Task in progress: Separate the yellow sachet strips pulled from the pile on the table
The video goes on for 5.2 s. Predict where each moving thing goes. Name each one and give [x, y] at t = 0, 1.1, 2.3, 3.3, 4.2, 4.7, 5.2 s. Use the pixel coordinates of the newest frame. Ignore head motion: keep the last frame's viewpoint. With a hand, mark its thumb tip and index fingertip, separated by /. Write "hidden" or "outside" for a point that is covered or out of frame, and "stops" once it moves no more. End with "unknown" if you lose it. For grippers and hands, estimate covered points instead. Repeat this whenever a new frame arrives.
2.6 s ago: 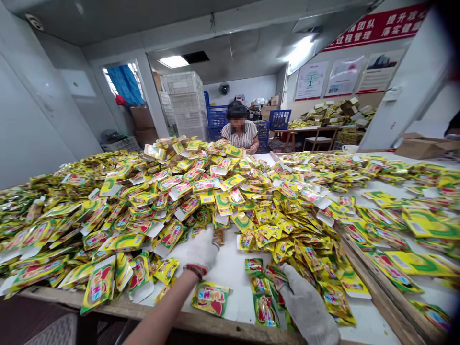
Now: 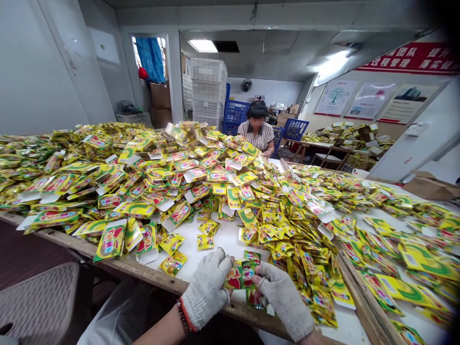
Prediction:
yellow-green printed carton: [236, 278] [375, 225] hidden hidden hidden hidden hidden
bunch of green and yellow sachets: hidden hidden [240, 269] [256, 264] [269, 266] stops
yellow-green printed carton: hidden hidden hidden [225, 235] [254, 246] [236, 232] [245, 264]
left hand: [222, 288]/[233, 262] [207, 222]/[206, 217] [232, 262]/[234, 256] [219, 229]/[218, 220] [246, 249]/[243, 242] [219, 243]/[231, 229] [240, 273]/[238, 248]
right hand: [249, 273]/[245, 275] [330, 259]/[316, 250] [247, 269]/[245, 269] [262, 259]/[258, 257] [274, 256]/[271, 257] [278, 259]/[270, 257] [279, 257]/[273, 254]

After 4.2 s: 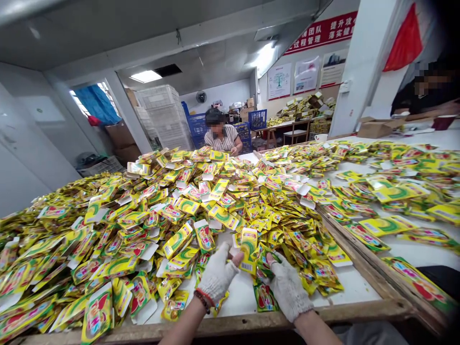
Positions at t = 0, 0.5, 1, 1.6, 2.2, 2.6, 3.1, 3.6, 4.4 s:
yellow-green printed carton: [248, 249] [228, 242] [247, 271] [246, 292] [245, 292] [249, 295] [383, 205] hidden hidden
bunch of green and yellow sachets: hidden hidden hidden hidden hidden hidden [207, 274] [225, 277] [241, 273]
left hand: [241, 257]/[237, 250] [215, 262]/[223, 242] [245, 283]/[236, 257] [235, 312]/[239, 280] [235, 316]/[239, 279] [246, 313]/[242, 282] [203, 258]/[206, 248] [225, 267]/[221, 270] [233, 272]/[227, 272]

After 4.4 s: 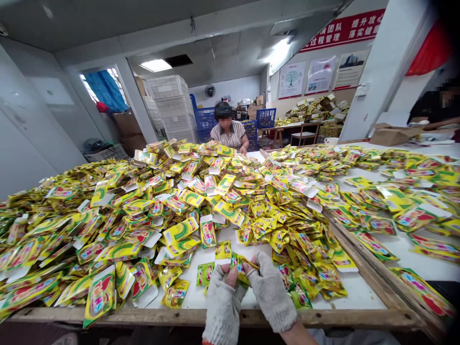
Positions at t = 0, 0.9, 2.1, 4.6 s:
bunch of green and yellow sachets: [243, 268] hidden [255, 277] hidden
yellow-green printed carton: [208, 233] [205, 229] [242, 288] hidden
left hand: [236, 267]/[229, 266] [208, 243]/[198, 226] [233, 301]/[240, 269] [244, 269]/[235, 264]

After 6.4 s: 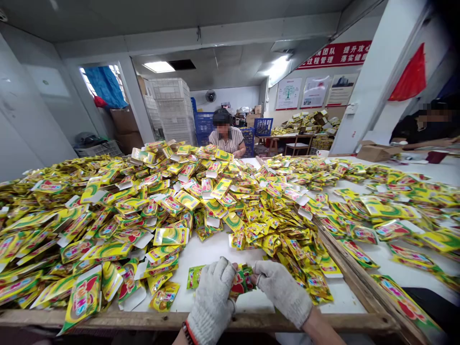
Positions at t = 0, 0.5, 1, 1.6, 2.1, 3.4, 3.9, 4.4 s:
yellow-green printed carton: [237, 281] [240, 283] [288, 202] hidden hidden hidden hidden hidden
bunch of green and yellow sachets: hidden hidden [229, 280] [230, 281] [240, 266] [238, 272] [240, 263] [242, 268]
yellow-green printed carton: hidden hidden hidden hidden hidden [180, 226] [213, 271] [230, 278]
left hand: [227, 287]/[237, 268] [241, 293]/[240, 268] [214, 245]/[213, 245] [234, 241]/[231, 241] [234, 259]/[228, 256] [172, 245]/[180, 234] [204, 285]/[212, 259] [221, 293]/[228, 266]
right hand: [252, 277]/[249, 285] [238, 291]/[243, 301] [294, 221]/[290, 220] [234, 284]/[233, 276] [241, 264]/[242, 267] [238, 269]/[238, 269] [238, 263]/[237, 261] [243, 271]/[239, 267]

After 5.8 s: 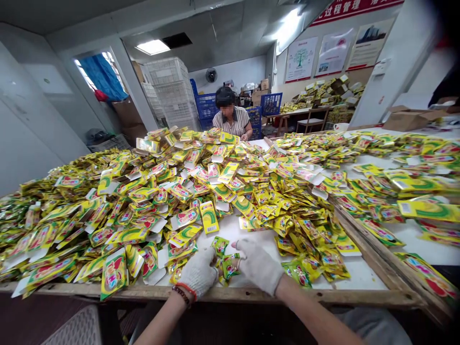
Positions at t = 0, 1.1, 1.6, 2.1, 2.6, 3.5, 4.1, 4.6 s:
bunch of green and yellow sachets: [227, 265] [240, 252] [247, 255] [251, 260] [270, 245] [256, 258] hidden hidden
yellow-green printed carton: hidden [183, 237] [194, 226] [230, 241] [240, 266] [243, 265] [250, 272] [280, 213]
left hand: [216, 272]/[215, 267] [242, 258]/[232, 259] [196, 235]/[190, 219] [227, 255]/[214, 224] [238, 277]/[236, 255] [237, 274]/[239, 252] [243, 284]/[247, 261] [212, 265]/[211, 266]
right hand: [239, 255]/[237, 247] [241, 251]/[244, 249] [243, 252]/[244, 251] [248, 252]/[244, 253] [266, 239]/[264, 240] [257, 256]/[257, 258] [251, 274]/[254, 283] [297, 230]/[294, 235]

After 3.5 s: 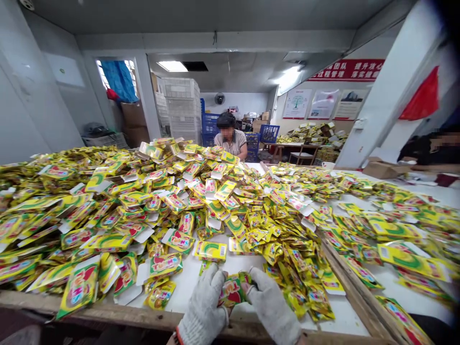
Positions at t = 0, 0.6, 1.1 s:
yellow-green printed carton: [231, 290] [238, 299] [276, 239]
left hand: [223, 301]/[228, 276] [228, 314]/[235, 287] [199, 287]/[197, 288]
right hand: [247, 282]/[246, 285] [239, 303]/[240, 313] [290, 259]/[286, 264]

